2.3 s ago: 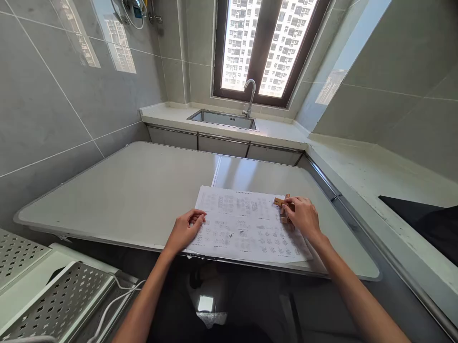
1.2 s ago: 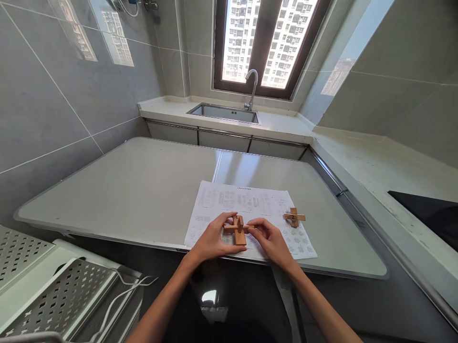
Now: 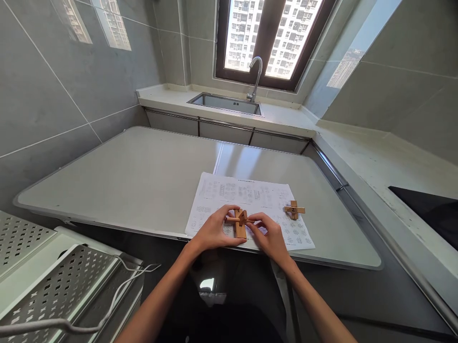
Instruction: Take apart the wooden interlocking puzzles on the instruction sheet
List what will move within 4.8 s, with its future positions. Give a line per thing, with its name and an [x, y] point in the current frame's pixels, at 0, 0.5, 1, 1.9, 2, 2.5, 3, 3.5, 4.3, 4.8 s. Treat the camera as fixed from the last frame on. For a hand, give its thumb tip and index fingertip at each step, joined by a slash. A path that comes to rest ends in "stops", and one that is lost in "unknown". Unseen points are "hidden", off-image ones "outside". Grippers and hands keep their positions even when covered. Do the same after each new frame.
flat wooden piece with side notch: [241, 229] [244, 220] [248, 218] [251, 233] [251, 232] [244, 227] [245, 227] [229, 194] [215, 194] [214, 193]
flat wooden piece with closed slot: [235, 219] [239, 226] [240, 224] [251, 233] [250, 232] [244, 222] [245, 221] [248, 221] [250, 214] [251, 217]
flat wooden piece with C-shaped cutout: [243, 218] [240, 222] [249, 217] [256, 229] [255, 229] [247, 223] [248, 222] [251, 221] [253, 215] [255, 218]
left hand: [243, 241]/[243, 211] [245, 243]/[243, 210] [241, 233]/[252, 201] [253, 243]/[259, 214] [250, 240]/[258, 211] [252, 251]/[240, 198] [252, 228]/[240, 200] [236, 200]/[223, 185] [221, 202]/[215, 184] [256, 237]/[262, 200]
right hand: [249, 223]/[247, 222] [246, 224]/[244, 225] [262, 211]/[256, 223] [261, 228]/[265, 245] [261, 227]/[267, 244] [258, 223]/[261, 238] [257, 223]/[261, 237] [260, 220]/[261, 235] [262, 216]/[261, 230] [264, 216]/[262, 229]

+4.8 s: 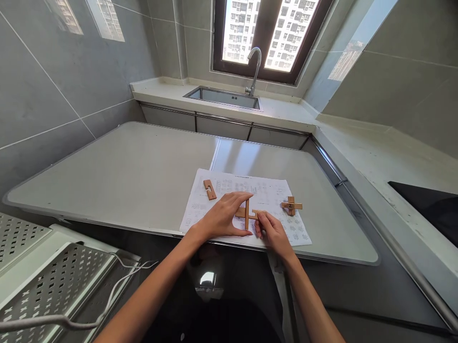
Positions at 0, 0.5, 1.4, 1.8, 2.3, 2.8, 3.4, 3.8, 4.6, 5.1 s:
flat wooden piece with closed slot: [247, 214] [248, 214] [243, 215] [244, 215] [244, 216] [233, 215] [200, 196] [203, 194] [204, 196] [213, 194]
flat wooden piece with C-shaped cutout: [251, 215] [252, 216] [253, 215] [253, 216] [255, 216] [260, 213] [224, 189] stops
left hand: [252, 235]/[257, 197] [249, 230]/[258, 199] [245, 232]/[252, 197] [245, 231]/[252, 197] [243, 231]/[254, 198] [235, 229]/[243, 197] [206, 206]/[204, 184] [210, 207]/[205, 189] [214, 204]/[211, 182] [225, 202]/[220, 182]
right hand: [260, 213]/[258, 227] [262, 212]/[261, 226] [264, 212]/[264, 227] [264, 212]/[263, 227] [265, 213]/[264, 227] [273, 212]/[273, 227] [233, 192]/[230, 195] [226, 192]/[224, 194] [236, 211]/[234, 218] [294, 226]/[289, 231]

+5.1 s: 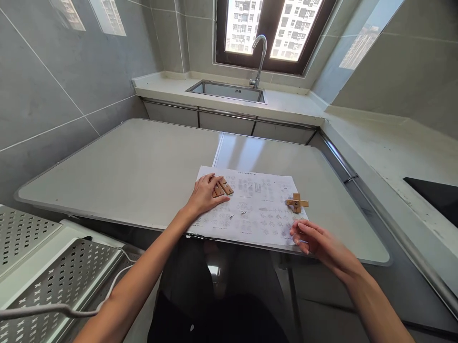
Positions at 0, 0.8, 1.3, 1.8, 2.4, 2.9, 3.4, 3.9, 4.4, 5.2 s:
flat wooden piece with side notch: [220, 188] [207, 179] [204, 172] stops
flat wooden piece with closed slot: [215, 191] [203, 181] [196, 177] stops
flat wooden piece with C-shaped cutout: [226, 186] [212, 178] [211, 164] stops
notched wooden block: [295, 203] [294, 203] [273, 183] [242, 167] [241, 170] stops
notched wooden block: [297, 202] [296, 201] [275, 182] [245, 166] [242, 167] [241, 169] [242, 170] [242, 170] [249, 166] [245, 167]
notched wooden bar: [302, 203] [301, 202] [280, 183] [248, 168] [246, 169] [246, 171] [246, 172] [246, 172] stops
left hand: [228, 199]/[222, 178] [218, 184]/[210, 172] [234, 179]/[233, 171] [249, 169]/[247, 166] [249, 173]/[245, 165] [248, 179]/[247, 165] [249, 180]/[246, 164] [250, 179]/[247, 164] [249, 175]/[247, 162] [250, 178]/[245, 167]
right hand: [298, 224]/[293, 230] [305, 204]/[310, 202] [281, 183]/[282, 182] [249, 170]/[250, 170] [249, 171]/[250, 171] [250, 171]/[244, 180] [247, 177]/[248, 177] [247, 177]/[246, 179] [254, 173]/[246, 175] [252, 172]/[252, 176]

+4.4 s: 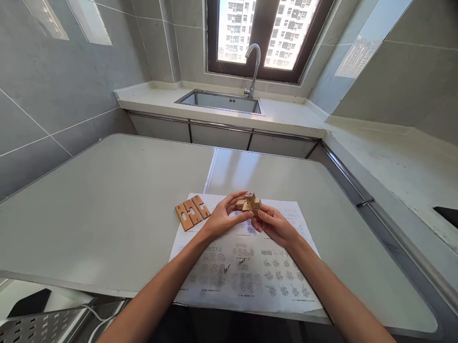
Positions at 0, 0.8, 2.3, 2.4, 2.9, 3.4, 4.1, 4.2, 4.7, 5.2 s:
notched wooden block: [243, 205] [239, 206] [240, 205] [241, 204] [241, 203] [240, 203] [239, 214] stops
notched wooden block: [250, 200] [246, 199] [253, 196] [253, 196] [253, 198] [253, 199] [240, 201] [239, 200] [227, 201] [234, 210]
notched wooden bar: [255, 207] [252, 205] [256, 202] [256, 202] [254, 203] [251, 202] [245, 201] [244, 200] [248, 202] [248, 205]
left hand: [252, 215]/[248, 194] [253, 218]/[246, 199] [248, 212]/[243, 202] [246, 208]/[244, 207] [245, 206]/[243, 207] [244, 207]/[242, 206] [237, 204]/[237, 204] [236, 203]/[234, 202] [230, 203]/[226, 208] [234, 217]/[229, 219]
right hand: [258, 212]/[248, 211] [255, 209]/[254, 211] [259, 204]/[256, 206] [259, 204]/[255, 206] [257, 206]/[252, 210] [253, 208]/[250, 208] [247, 214]/[246, 212] [246, 215]/[245, 213] [251, 209]/[254, 213] [251, 213]/[257, 217]

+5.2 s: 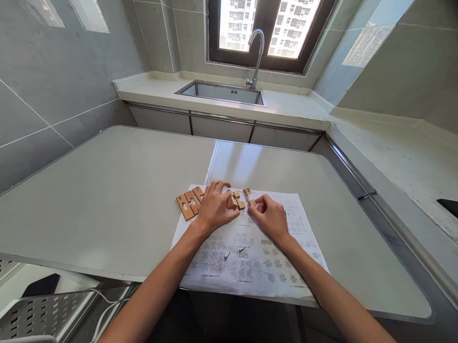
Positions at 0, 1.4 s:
left hand: [234, 207]/[229, 209] [225, 195]/[226, 190]
right hand: [251, 204]/[257, 208] [250, 206]/[248, 206]

